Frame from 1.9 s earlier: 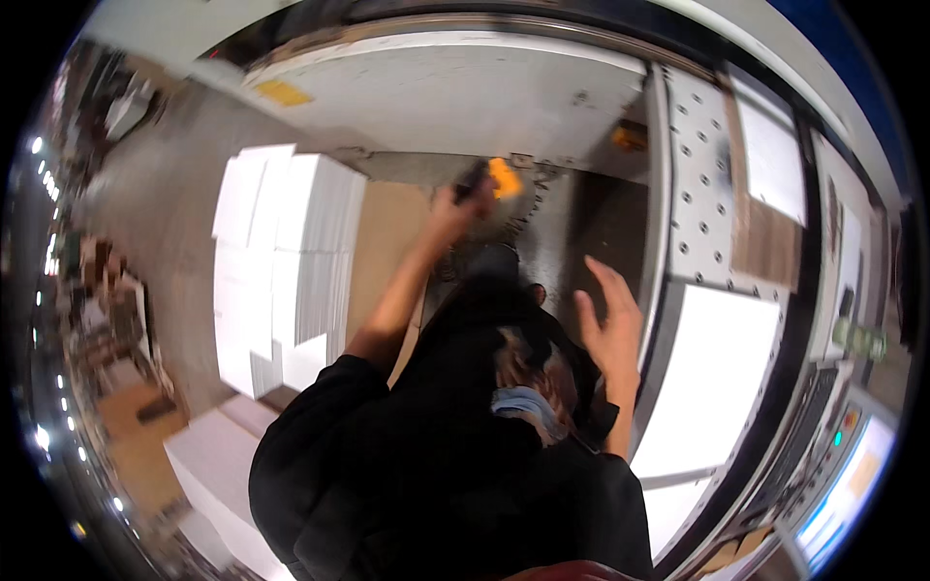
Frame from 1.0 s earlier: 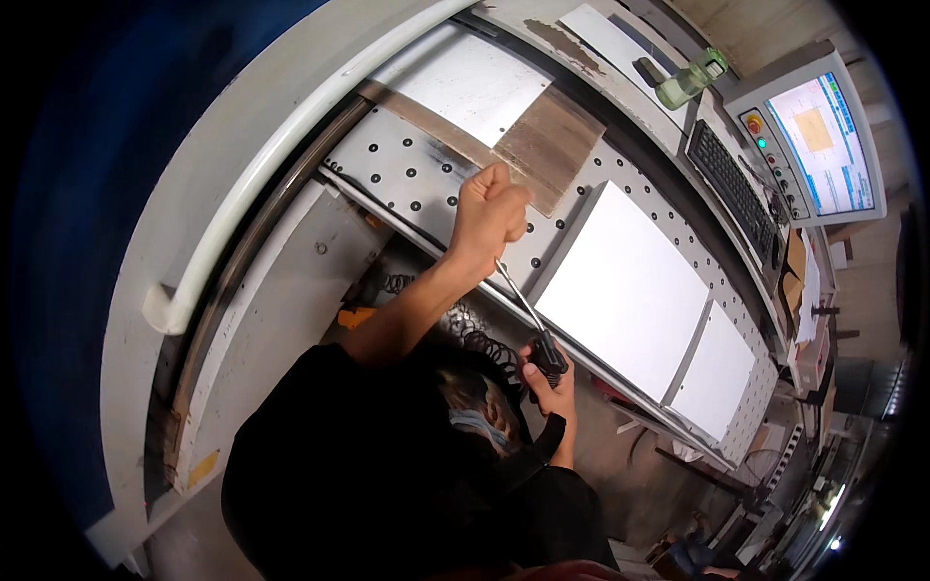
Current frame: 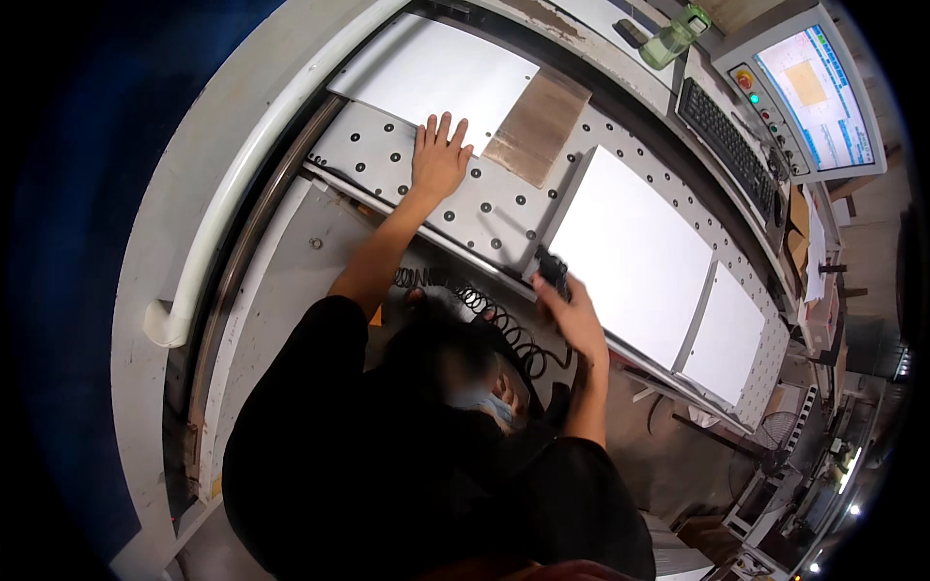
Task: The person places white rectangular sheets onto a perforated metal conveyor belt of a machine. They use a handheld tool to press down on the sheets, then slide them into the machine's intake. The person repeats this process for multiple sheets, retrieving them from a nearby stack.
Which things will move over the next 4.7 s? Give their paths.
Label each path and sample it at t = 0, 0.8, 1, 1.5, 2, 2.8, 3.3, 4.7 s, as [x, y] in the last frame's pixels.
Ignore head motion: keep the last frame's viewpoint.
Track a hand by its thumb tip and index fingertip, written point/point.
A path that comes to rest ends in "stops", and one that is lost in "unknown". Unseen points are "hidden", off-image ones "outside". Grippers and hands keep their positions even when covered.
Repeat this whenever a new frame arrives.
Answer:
black air blow gun with coiled hose: [551, 269] [562, 245] [465, 223] [348, 159] [383, 249] [198, 259] stops
white rectangular sheet: [433, 80] [442, 146] [442, 146] [442, 146] [442, 146] [455, 141] [455, 141] [732, 343]
left hand: [468, 148]/[463, 122] [505, 234]/[498, 199] [475, 225]/[486, 219] [354, 129]/[362, 142] [402, 259]/[402, 253] [365, 178]/[328, 138] [359, 154]/[341, 136] [566, 279]/[576, 241]
right hand: [538, 277]/[537, 283] [547, 251]/[561, 237] [466, 275]/[479, 227] [515, 236]/[518, 213] [544, 216]/[532, 213] [474, 220]/[504, 191] [490, 178]/[504, 174] [684, 313]/[699, 305]

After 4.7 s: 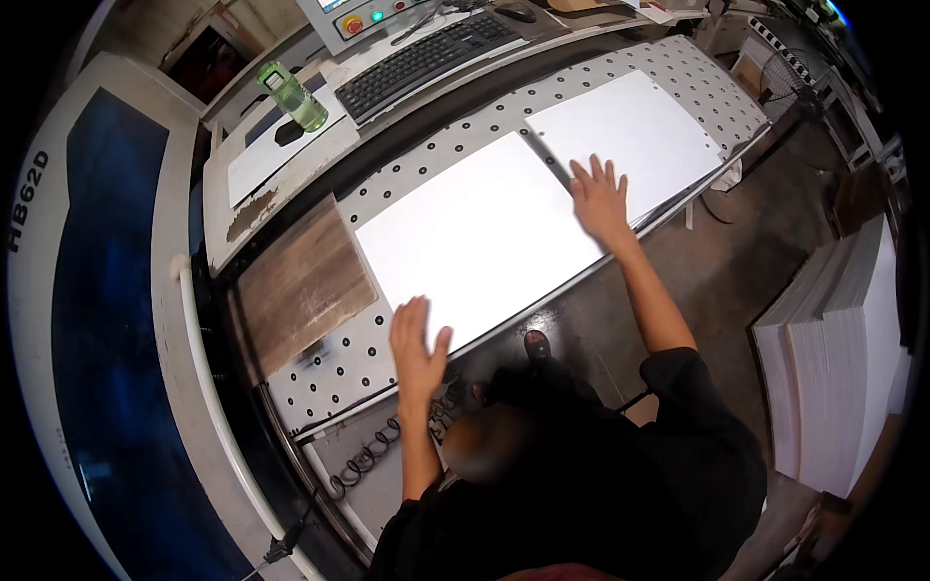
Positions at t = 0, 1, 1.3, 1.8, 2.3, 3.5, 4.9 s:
white rectangular sheet: [477, 240] [470, 242] [434, 259] [296, 326] [267, 308] [252, 316] [254, 319]
left hand: [448, 328]/[422, 300] [318, 323]/[288, 326] [300, 338]/[274, 335] [278, 338]/[264, 337] [288, 317]/[268, 318] [273, 343]/[257, 364] [274, 348]/[260, 369]
right hand: [574, 185]/[576, 160] [564, 207]/[571, 180] [523, 226]/[532, 199] [351, 327]/[344, 308] [384, 387]/[364, 362] [345, 341]/[326, 305] [302, 366]/[285, 335]

